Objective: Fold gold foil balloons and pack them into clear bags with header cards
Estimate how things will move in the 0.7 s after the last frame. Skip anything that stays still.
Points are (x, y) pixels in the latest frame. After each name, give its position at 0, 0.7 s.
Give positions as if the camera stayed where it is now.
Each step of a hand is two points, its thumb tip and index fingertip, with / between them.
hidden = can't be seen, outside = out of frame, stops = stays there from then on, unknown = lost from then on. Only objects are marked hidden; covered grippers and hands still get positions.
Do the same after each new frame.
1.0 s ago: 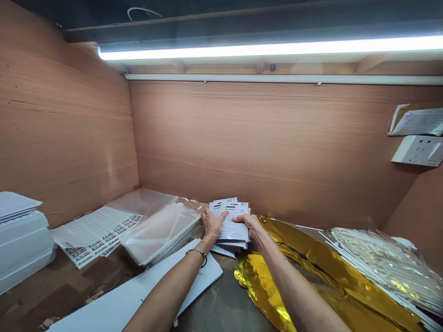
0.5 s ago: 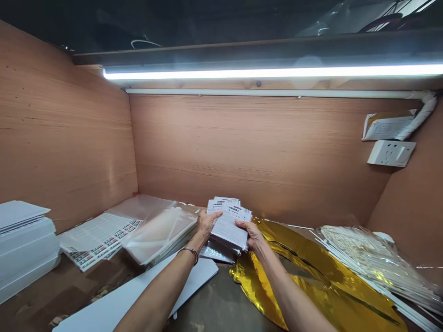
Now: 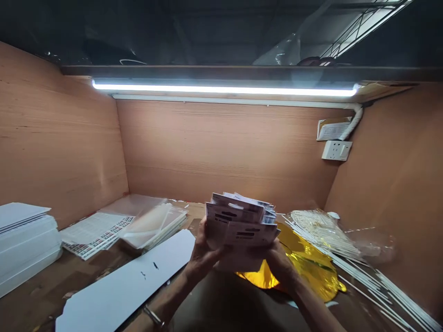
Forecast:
stack of packaged balloon cards: (240, 231) (244, 285)
left hand: (230, 245)/(217, 215) (231, 331)/(214, 257)
right hand: (252, 249)/(248, 233) (262, 303)/(252, 266)

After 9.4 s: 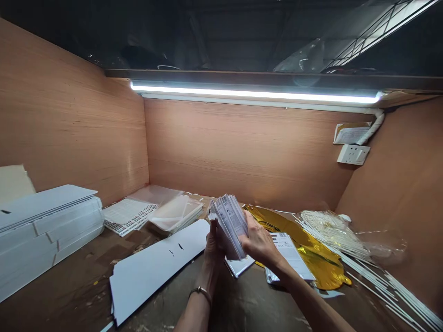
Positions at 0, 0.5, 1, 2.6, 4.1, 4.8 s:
stack of packaged balloon cards: (229, 226) (279, 209) (293, 227) (309, 241) (204, 257) (253, 256)
packet bunch with gold balloon picture: (239, 265) (239, 265) (239, 265) (253, 246) (246, 239) hidden
left hand: (214, 220)/(226, 215) (215, 206)/(216, 207) (236, 197)/(224, 195) (249, 238)/(249, 231) (201, 250)/(199, 240) (245, 270)/(245, 243)
right hand: (247, 235)/(242, 218) (285, 218)/(286, 212) (304, 239)/(302, 230) (312, 239)/(311, 239) (252, 237)/(256, 241) (264, 267)/(260, 247)

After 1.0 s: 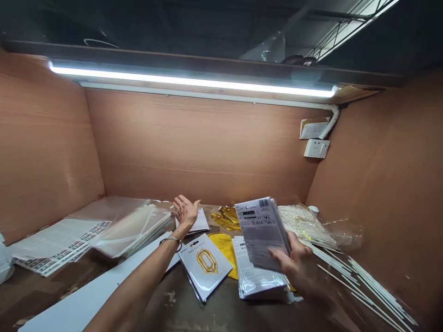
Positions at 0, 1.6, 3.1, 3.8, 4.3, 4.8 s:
stack of packaged balloon cards: (263, 232) (281, 243) (161, 287) (218, 278) (224, 250) (217, 257)
packet bunch with gold balloon picture: (206, 265) (220, 263) (216, 251) hidden hidden hidden
left hand: (205, 204)/(193, 201) (216, 253)/(219, 242) (156, 281)/(156, 265) (204, 304)/(208, 264) (229, 274)/(213, 254) unknown
right hand: (274, 245)/(272, 234) (284, 241)/(283, 241) (224, 247)/(229, 251) (231, 289)/(229, 262) (236, 274)/(237, 264) (215, 276)/(209, 261)

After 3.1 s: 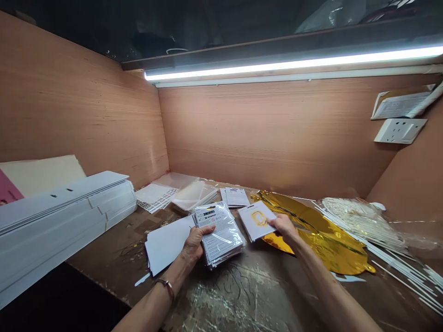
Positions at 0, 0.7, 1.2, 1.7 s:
stack of packaged balloon cards: (219, 232) (264, 234) (269, 217) (262, 221)
left hand: (216, 227)/(214, 219) (256, 244)/(257, 222) (275, 232)/(259, 218) unknown
right hand: (265, 219)/(269, 222) (275, 244)/(272, 227) (279, 236)/(280, 230) (260, 233)/(255, 223)

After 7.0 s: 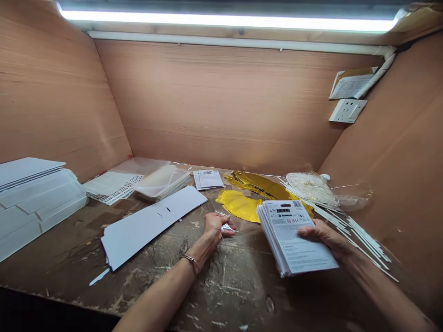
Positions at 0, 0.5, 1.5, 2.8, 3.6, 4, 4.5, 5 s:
stack of packaged balloon cards: (296, 237) (283, 243) (273, 273) (269, 267) (263, 267) (267, 269) (269, 271) (271, 270)
clear plastic bag: (235, 235) (237, 241) (234, 205) (223, 205) (245, 241) (233, 196) (233, 200) (244, 207)
left hand: (232, 216)/(227, 217) (246, 246)/(245, 227) (244, 225)/(243, 229) (244, 214)/(245, 217) (254, 224)/(254, 226) (228, 233)/(235, 229) (234, 236)/(233, 235) (232, 235)/(231, 238)
right hand: (299, 232)/(288, 224) (285, 238)/(280, 234) (279, 263)/(257, 243) (276, 257)/(256, 231) (269, 255)/(252, 232) (272, 255)/(256, 237) (274, 256)/(254, 236) (277, 257)/(257, 236)

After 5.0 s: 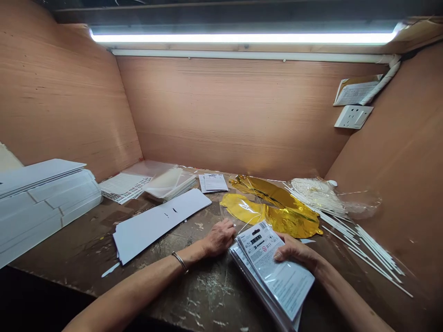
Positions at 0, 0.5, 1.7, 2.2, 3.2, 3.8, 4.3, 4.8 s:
stack of packaged balloon cards: (273, 273) (264, 259) (255, 232) (259, 235) (261, 228) stops
clear plastic bag: (247, 210) (247, 194) (250, 164) (250, 168) (269, 161) (270, 161) (262, 165) (260, 166)
left hand: (235, 237)/(233, 241) (233, 223)/(237, 223) (226, 206)/(228, 203) (234, 207)/(232, 205) (237, 209)/(235, 198) (243, 204)/(246, 195) (236, 204)/(239, 201) (235, 206)/(239, 204)
right hand: (279, 260)/(259, 239) (272, 252)/(260, 230) (264, 227)/(263, 209) (265, 229)/(263, 215) (272, 226)/(272, 211) (268, 225)/(271, 212) (266, 225)/(271, 209) (267, 224)/(272, 207)

